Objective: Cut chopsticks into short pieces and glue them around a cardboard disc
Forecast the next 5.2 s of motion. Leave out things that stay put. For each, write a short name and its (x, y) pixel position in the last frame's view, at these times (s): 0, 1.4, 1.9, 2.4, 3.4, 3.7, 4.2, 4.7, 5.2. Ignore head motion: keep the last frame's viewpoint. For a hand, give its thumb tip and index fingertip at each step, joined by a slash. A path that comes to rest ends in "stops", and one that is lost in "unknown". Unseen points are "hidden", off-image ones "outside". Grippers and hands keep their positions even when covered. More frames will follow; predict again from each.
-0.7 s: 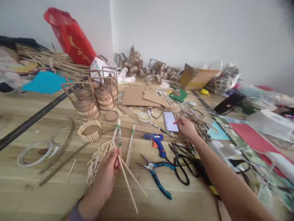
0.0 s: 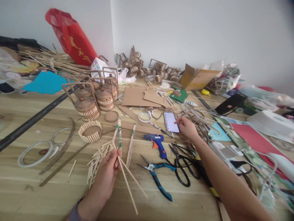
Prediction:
bare wooden chopstick: (128, 185) (128, 186) (128, 187) (128, 187) (147, 150) (147, 151) (153, 147) (148, 150) (142, 155)
bare wooden chopstick: (133, 177) (133, 178) (132, 178) (133, 181) (142, 154) (142, 154) (128, 160) stops
chopstick pair in green-printed wrapper: (131, 146) (131, 146) (131, 146) (131, 146) (131, 146) (125, 143) (119, 142) stops
left hand: (119, 150)/(121, 156) (120, 150)/(121, 156) (119, 150)/(121, 156) (119, 150)/(121, 157) (131, 158)/(136, 157) (130, 162)/(132, 158) (131, 162)/(132, 168) (141, 168)/(145, 175) (143, 173)/(146, 181)
right hand: (182, 125)/(176, 123) (180, 125)/(173, 122) (181, 124)/(176, 123) (180, 129)/(174, 127) (147, 170)/(145, 172) (151, 171)/(152, 169) (147, 155)/(145, 161) (135, 162)/(139, 161) (138, 157)/(138, 163)

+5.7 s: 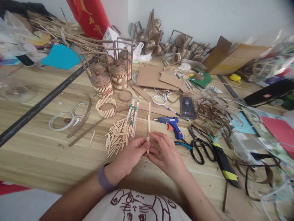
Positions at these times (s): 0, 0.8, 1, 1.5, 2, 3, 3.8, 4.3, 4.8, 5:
bare wooden chopstick: (149, 128) (150, 129) (149, 129) (150, 129) (152, 129) (150, 128) (151, 129) (151, 129) (158, 136) (161, 140)
blue and black pliers: (179, 144) (179, 144) (179, 144) (179, 144) (179, 144) (179, 144) (173, 148) (173, 151) (179, 167) (174, 168)
left hand: (155, 141)/(156, 147) (155, 141)/(152, 150) (154, 140)/(152, 149) (154, 141)/(153, 149) (156, 143)/(154, 151) (155, 141)/(153, 149) (156, 142)/(154, 150) (156, 142)/(154, 150) (159, 149)/(159, 157) (161, 153)/(161, 162)
right hand: (148, 151)/(147, 135) (199, 119)/(193, 113) (201, 116)/(197, 111) (170, 164)/(174, 144) (188, 119)/(190, 117) (178, 104)/(195, 100) (172, 163)/(174, 142) (174, 155)/(174, 151) (179, 171)/(172, 172) (176, 174)/(169, 175)

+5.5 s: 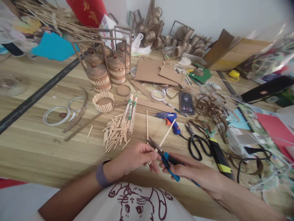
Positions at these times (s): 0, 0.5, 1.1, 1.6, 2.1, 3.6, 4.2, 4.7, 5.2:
bare wooden chopstick: (163, 141) (163, 141) (163, 142) (164, 143) (164, 142) (162, 143) (159, 118) (170, 136) (167, 137)
blue and black pliers: (167, 160) (167, 160) (167, 161) (168, 159) (168, 160) (166, 160) (169, 153) (167, 144) (160, 141)
left hand: (162, 154)/(161, 166) (162, 155)/(160, 166) (161, 154)/(161, 165) (162, 154)/(158, 165) (162, 153)/(155, 166) (157, 150)/(157, 161) (151, 137)/(153, 146) (151, 145)/(152, 148) (144, 146)/(144, 149)
right hand: (169, 167)/(161, 165) (170, 171)/(161, 167) (172, 174)/(162, 167) (172, 175)/(162, 167) (170, 175)/(162, 167) (169, 175)/(161, 167) (167, 164)/(161, 156) (162, 143)/(161, 139) (156, 140)/(157, 138)

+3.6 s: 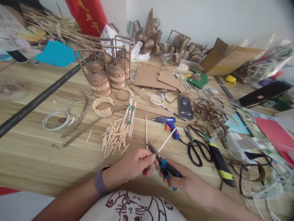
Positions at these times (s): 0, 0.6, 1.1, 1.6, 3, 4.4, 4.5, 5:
bare wooden chopstick: (161, 149) (158, 123) (169, 141) (166, 142) (158, 141) (145, 128) (145, 128) (146, 130)
blue and black pliers: (165, 166) (168, 159) (166, 149) (159, 146) (160, 159) (172, 155) stops
left hand: (156, 156)/(157, 167) (150, 142)/(152, 152) (150, 151)/(151, 154) (143, 152)/(143, 154) (155, 155)/(155, 162) (147, 137)/(148, 144) (148, 137)/(148, 144) (148, 139)/(149, 146)
right hand: (169, 182)/(161, 174) (166, 170)/(160, 161) (161, 148)/(160, 144) (156, 145)/(156, 143) (148, 160)/(148, 149) (176, 102)/(190, 99) (176, 102)/(191, 98) (175, 105)/(190, 102)

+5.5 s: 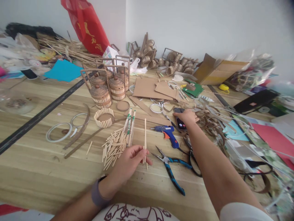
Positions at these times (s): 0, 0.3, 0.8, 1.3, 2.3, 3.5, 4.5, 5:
bare wooden chopstick: (145, 141) (145, 141) (144, 141) (145, 142) (149, 146) (159, 162) stops
blue and black pliers: (170, 165) (170, 165) (170, 165) (170, 165) (172, 166) hidden (167, 178) (167, 179)
left hand: (147, 149)/(148, 156) (147, 149)/(148, 155) (150, 149)/(148, 156) (152, 151)/(151, 159) (151, 155)/(153, 159) (159, 172)/(159, 183) (158, 174)/(156, 181) (157, 175)/(157, 182)
right hand: (173, 114)/(188, 112) (173, 113)/(187, 111) (142, 167)/(145, 150) (146, 160)/(145, 153) (175, 175)/(170, 162) unknown

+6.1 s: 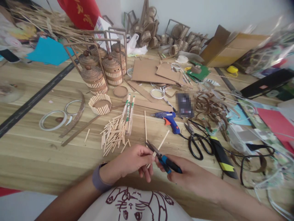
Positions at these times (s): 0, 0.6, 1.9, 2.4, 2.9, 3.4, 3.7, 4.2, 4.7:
bare wooden chopstick: (159, 149) (159, 149) (158, 145) (151, 124) (156, 136) (157, 139) (157, 139) (163, 142) (155, 149)
blue and black pliers: (166, 162) (167, 163) (166, 160) (170, 155) (168, 143) (157, 140) (159, 139) (170, 142) (158, 149)
left hand: (160, 159)/(157, 167) (159, 159)/(153, 167) (157, 153)/(154, 162) (149, 138)/(149, 148) (145, 142)/(147, 146) (141, 146)/(143, 148) (148, 145)/(145, 152) (153, 140)/(150, 151) (155, 146)/(153, 158)
right hand: (172, 179)/(164, 173) (169, 175)/(163, 173) (166, 172)/(160, 168) (165, 161)/(162, 157) (163, 143)/(161, 136) (154, 140)/(153, 136) (155, 140)/(155, 136) (162, 144)/(162, 142) (156, 154)/(151, 140)

